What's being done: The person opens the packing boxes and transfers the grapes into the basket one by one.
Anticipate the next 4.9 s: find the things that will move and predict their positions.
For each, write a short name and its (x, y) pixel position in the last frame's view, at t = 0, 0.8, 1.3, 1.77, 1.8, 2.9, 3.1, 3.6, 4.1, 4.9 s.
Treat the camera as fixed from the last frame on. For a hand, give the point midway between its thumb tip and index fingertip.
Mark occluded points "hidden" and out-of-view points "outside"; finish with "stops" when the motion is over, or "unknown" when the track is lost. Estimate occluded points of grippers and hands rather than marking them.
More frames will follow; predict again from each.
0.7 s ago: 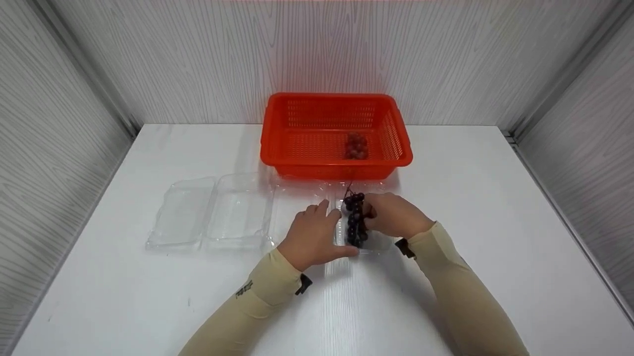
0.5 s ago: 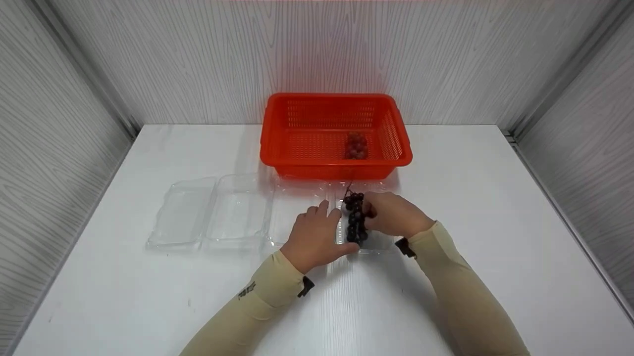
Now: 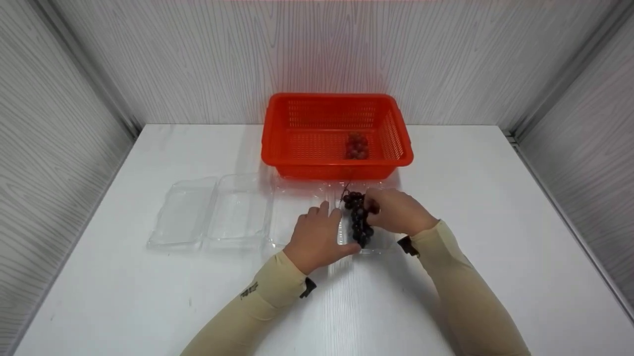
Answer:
bunch of dark purple grapes: (360, 218) (361, 217) (363, 213) (365, 211) (365, 211) (366, 207) (365, 205) (365, 202) (366, 201) (369, 192)
right hand: (364, 210) (367, 206) (369, 203) (371, 200) (371, 200) (372, 196) (372, 195) (373, 195) (376, 192) (379, 183)

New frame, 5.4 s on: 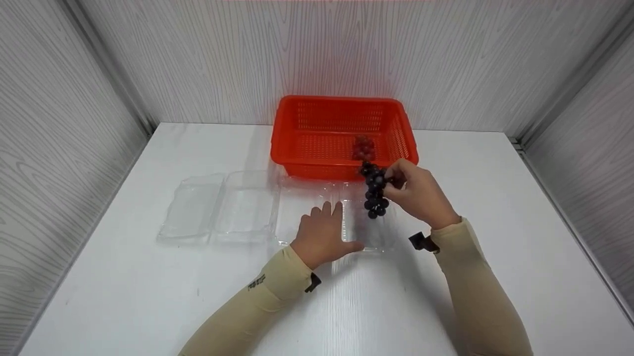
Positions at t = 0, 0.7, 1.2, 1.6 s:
bunch of dark purple grapes: (374, 190) (375, 190) (374, 181) (377, 171)
right hand: (384, 180) (382, 176) (379, 173) (382, 164)

